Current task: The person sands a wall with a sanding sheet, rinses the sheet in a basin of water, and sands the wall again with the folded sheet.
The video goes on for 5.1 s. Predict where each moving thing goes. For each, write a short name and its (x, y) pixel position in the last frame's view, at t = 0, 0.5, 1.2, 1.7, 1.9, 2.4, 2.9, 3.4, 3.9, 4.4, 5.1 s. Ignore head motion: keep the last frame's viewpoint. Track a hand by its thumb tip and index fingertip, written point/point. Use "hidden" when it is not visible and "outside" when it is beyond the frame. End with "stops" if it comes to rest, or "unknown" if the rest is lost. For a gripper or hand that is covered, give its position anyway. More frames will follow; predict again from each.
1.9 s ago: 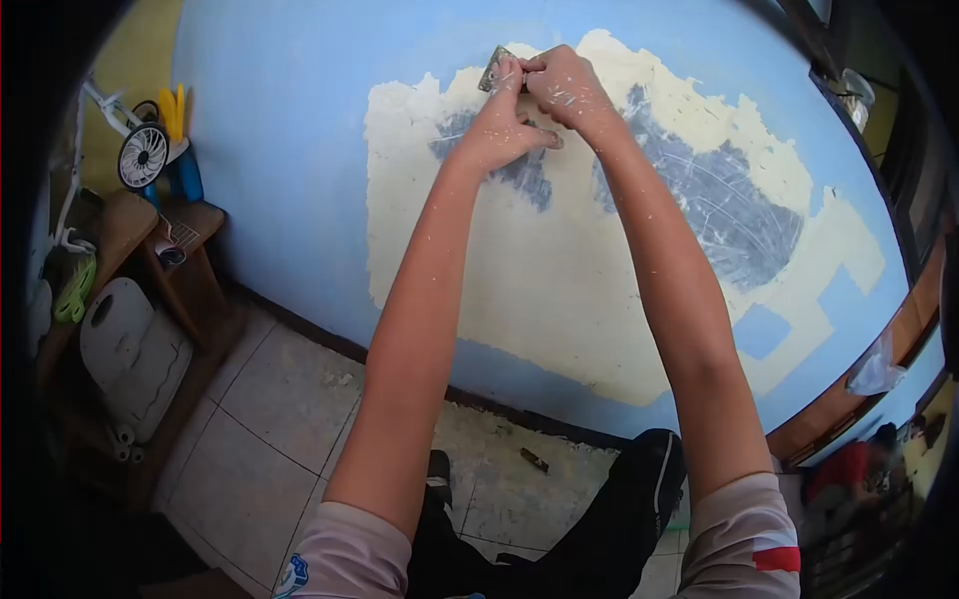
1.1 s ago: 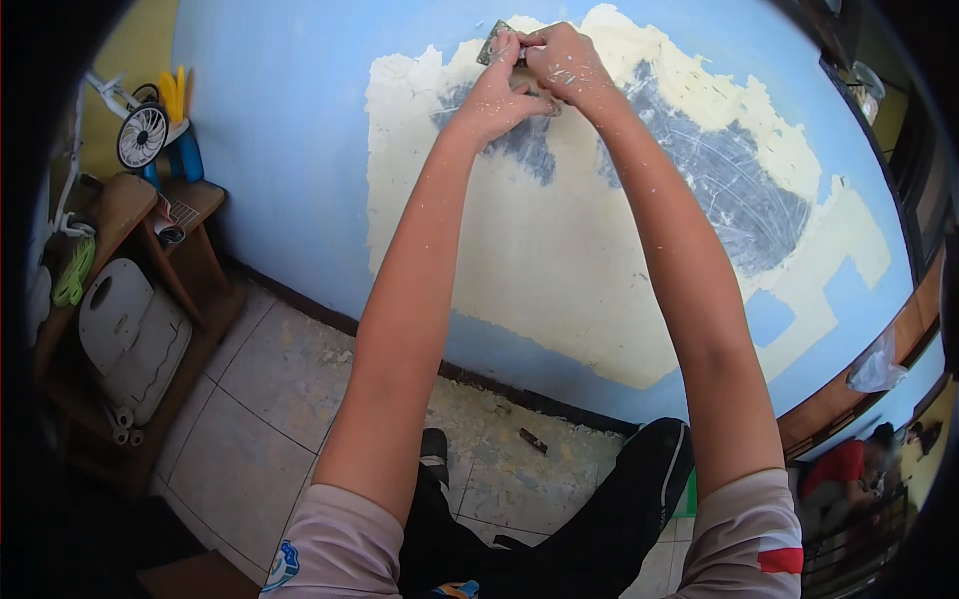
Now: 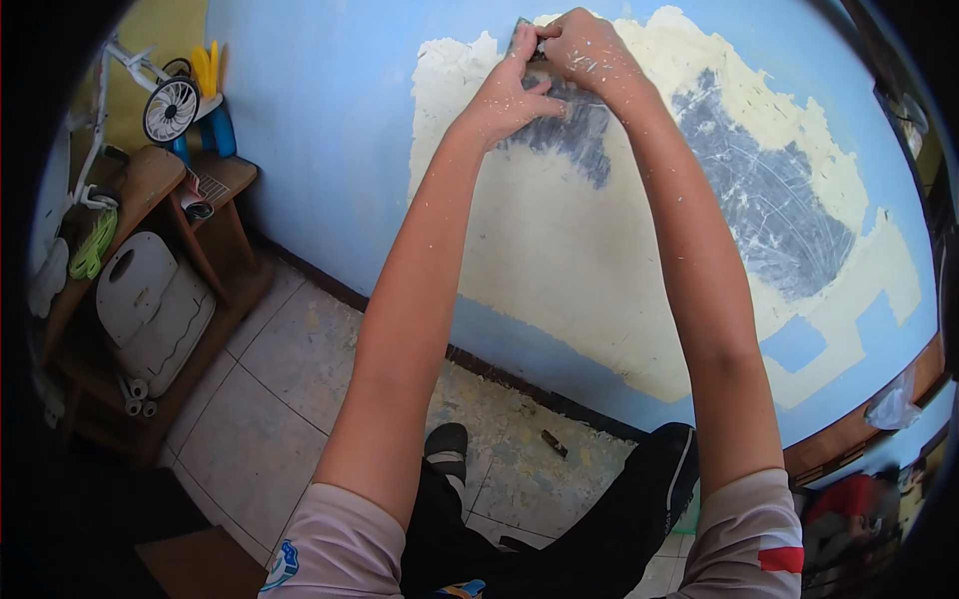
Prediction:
metal paint scraper with wooden handle: (539, 46) (546, 48) (540, 60) (520, 62) (525, 62) (522, 69) (525, 56) (480, 44) (506, 53) (496, 60) (481, 67)
left hand: (566, 114)/(545, 29) (573, 116)/(548, 29) (562, 124)/(540, 51) (559, 123)/(527, 48) (551, 121)/(519, 46) (562, 131)/(531, 56) (552, 119)/(516, 39) (519, 99)/(486, 35) (532, 115)/(511, 39) (520, 113)/(501, 45) (506, 113)/(480, 43)
right hand: (554, 36)/(546, 32) (552, 51)/(553, 52) (557, 57)/(549, 50) (531, 56)/(530, 51) (531, 57)/(529, 50) (522, 65)/(531, 67) (520, 53)/(532, 63) (488, 34)/(501, 42) (515, 47)/(508, 43) (506, 56)/(513, 57) (494, 75)/(496, 69)

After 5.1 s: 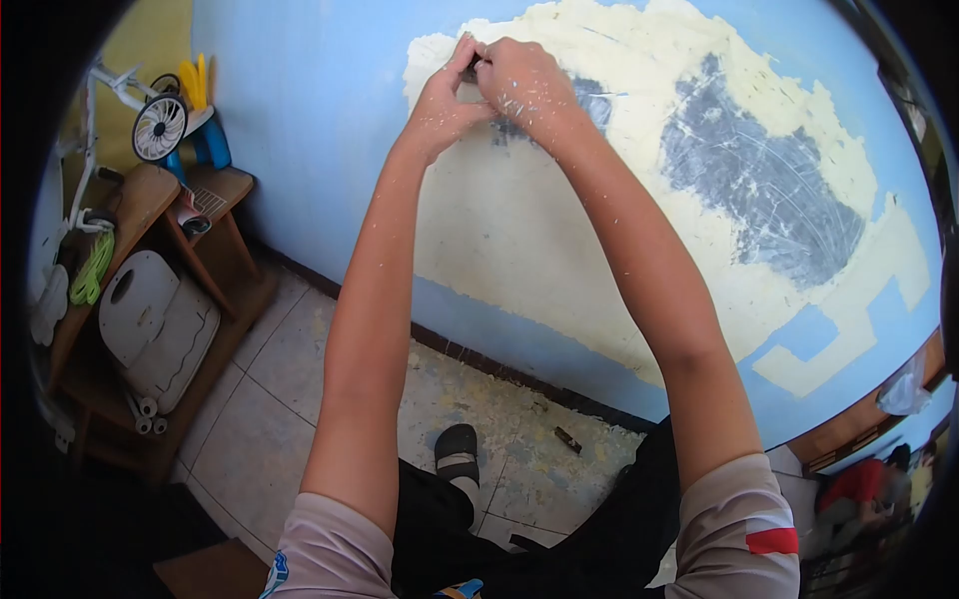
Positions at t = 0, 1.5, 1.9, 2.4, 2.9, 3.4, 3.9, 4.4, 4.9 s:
metal paint scraper with wooden handle: (474, 61) (538, 483) stops
dark red sanding sheet: (568, 440) (568, 440) (566, 435) (626, 417) (642, 427) (625, 448) (642, 457) (665, 479) (684, 473)
left hand: (503, 107)/(472, 36) (400, 216)/(389, 216) (568, 332)/(555, 321) (610, 417)/(624, 397) (628, 428)/(630, 424) (614, 453)/(615, 430) (608, 462)/(621, 426) (564, 446)/(576, 435) (555, 440)/(565, 429)
right hand: (488, 69)/(490, 62) (564, 464)/(571, 456) (569, 445)/(570, 435) (630, 425)/(619, 420) (646, 426)/(638, 425) (631, 448)/(624, 445) (645, 457)/(637, 460) (664, 484)/(666, 474) (681, 473)/(677, 472)

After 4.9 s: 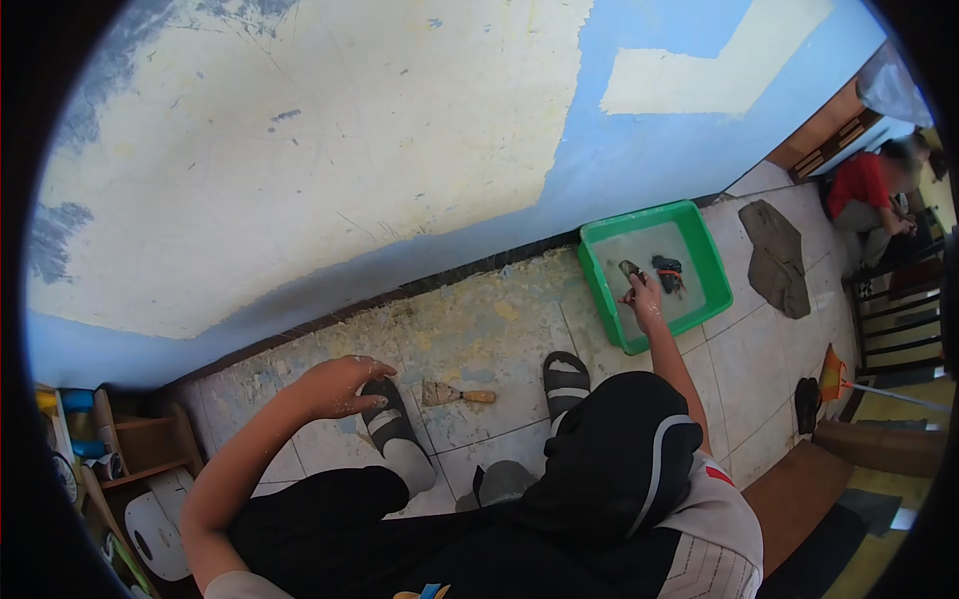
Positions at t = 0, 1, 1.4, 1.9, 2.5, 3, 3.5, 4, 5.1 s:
dark red sanding sheet: (632, 274) (622, 287) (634, 252) outside outside outside outside outside outside
left hand: (380, 404)/(391, 373) (401, 414)/(411, 382) (419, 410)/(432, 368) (411, 426)/(427, 384) (421, 424)/(438, 378) (416, 426)/(434, 383) (416, 429)/(429, 385) (407, 436)/(419, 394) (409, 452)/(415, 406)
right hand: (628, 275)/(624, 274) (687, 370)/(687, 366) (633, 251)/(627, 243) outside (479, 7)/outside (484, 1)/outside outside outside outside

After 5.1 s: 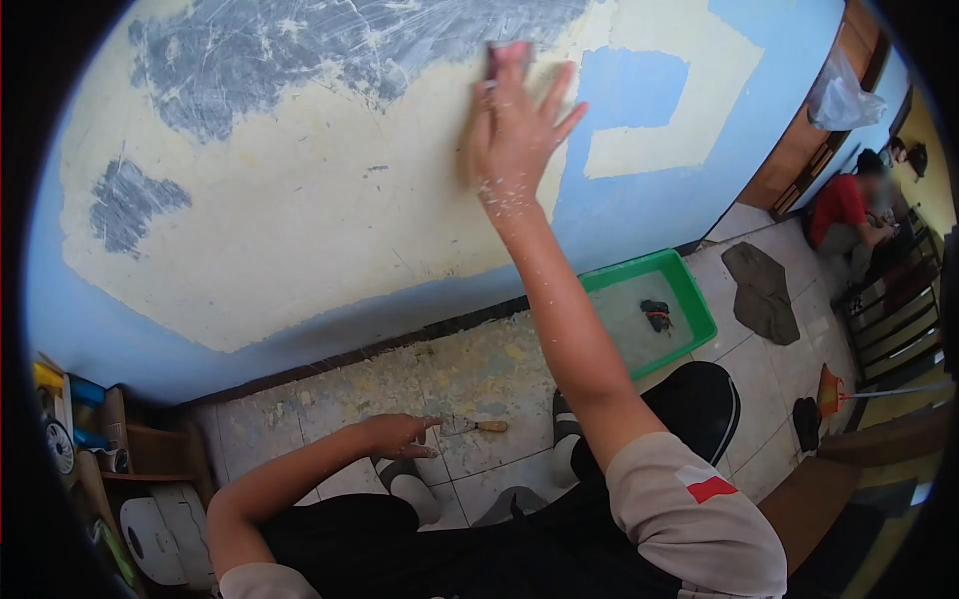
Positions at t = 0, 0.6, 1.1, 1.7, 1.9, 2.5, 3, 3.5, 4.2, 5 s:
dark red sanding sheet: (506, 61) (485, 63) (502, 54) (462, 106) (522, 20) (495, 79) (493, 74) (489, 56) (490, 70) (491, 84)
left hand: (433, 458)/(439, 422) (462, 461)/(476, 422) (483, 447)/(500, 416) (479, 213)/(475, 193) (471, 131)/(464, 86) (554, 170)/(509, 76) (536, 158)/(505, 75) (537, 155)/(496, 67) (534, 143)/(497, 60) (536, 177)/(502, 85)
right hand: (476, 96)/(492, 60) (502, 82)/(494, 45) (505, 91)/(477, 58) (484, 140)/(454, 112) (535, 45)/(524, 3) (505, 119)/(494, 83) (502, 107)/(489, 79) (495, 88)/(481, 70) (479, 116)/(474, 70) (478, 127)/(482, 87)

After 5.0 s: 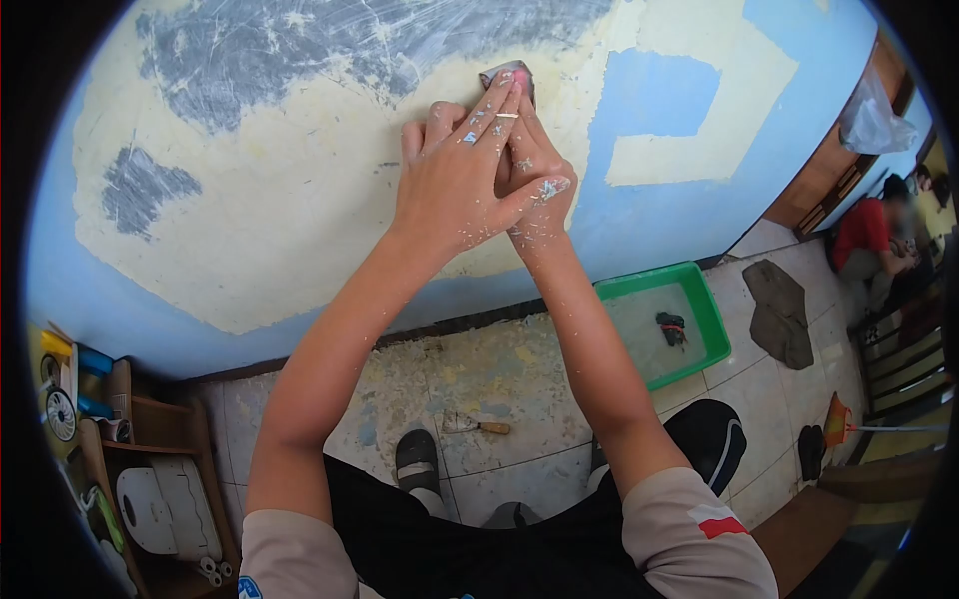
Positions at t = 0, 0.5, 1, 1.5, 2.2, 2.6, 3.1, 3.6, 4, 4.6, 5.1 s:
dark red sanding sheet: (508, 82) (508, 63) (499, 62) (507, 72) (525, 56) (507, 65) (534, 109) (530, 147) (528, 152) (521, 156) (521, 126)
left hand: (551, 184)/(519, 84) (552, 154)/(512, 62) (575, 137)/(507, 52) (557, 146)/(506, 71) (572, 152)/(538, 60) (554, 155)/(508, 77) (478, 110)/(469, 86) (490, 148)/(487, 127) (483, 161)/(486, 146) (517, 202)/(532, 207) (489, 123)/(485, 100)
right hand: (494, 127)/(498, 85) (484, 108)/(493, 61) (485, 113)/(494, 68) (494, 123)/(497, 81) (526, 92)/(524, 48) (516, 112)/(507, 69) (563, 90)/(523, 99) (575, 116)/(525, 131) (593, 122)/(564, 149) (527, 153)/(521, 157) (530, 146)/(523, 99)

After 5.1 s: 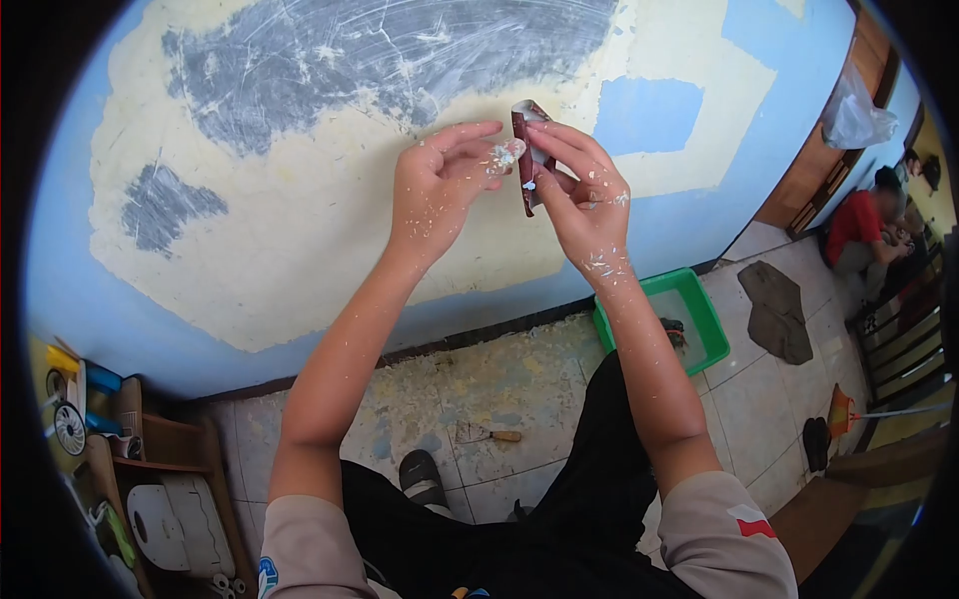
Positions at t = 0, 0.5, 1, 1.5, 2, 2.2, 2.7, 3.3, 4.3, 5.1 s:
dark red sanding sheet: (530, 154) (513, 138) (526, 97) (528, 70) (531, 80) (525, 97) (509, 116) (500, 98) (519, 83) (489, 90)
left hand: (503, 152)/(497, 131) (501, 133)/(503, 129) (533, 156)/(524, 104) (565, 152)/(528, 76) (570, 154)/(534, 91) (566, 173)/(533, 108) (541, 192)/(511, 120) (524, 170)/(499, 101) (552, 163)/(523, 80) (525, 172)/(485, 92)
right hand: (538, 171)/(532, 131) (504, 172)/(507, 114) (521, 147)/(517, 99) (498, 132)/(507, 84) (508, 137)/(508, 105) (506, 146)/(508, 103) (494, 156)/(490, 119) (485, 144)/(473, 111) (507, 133)/(500, 97) (482, 140)/(472, 104)

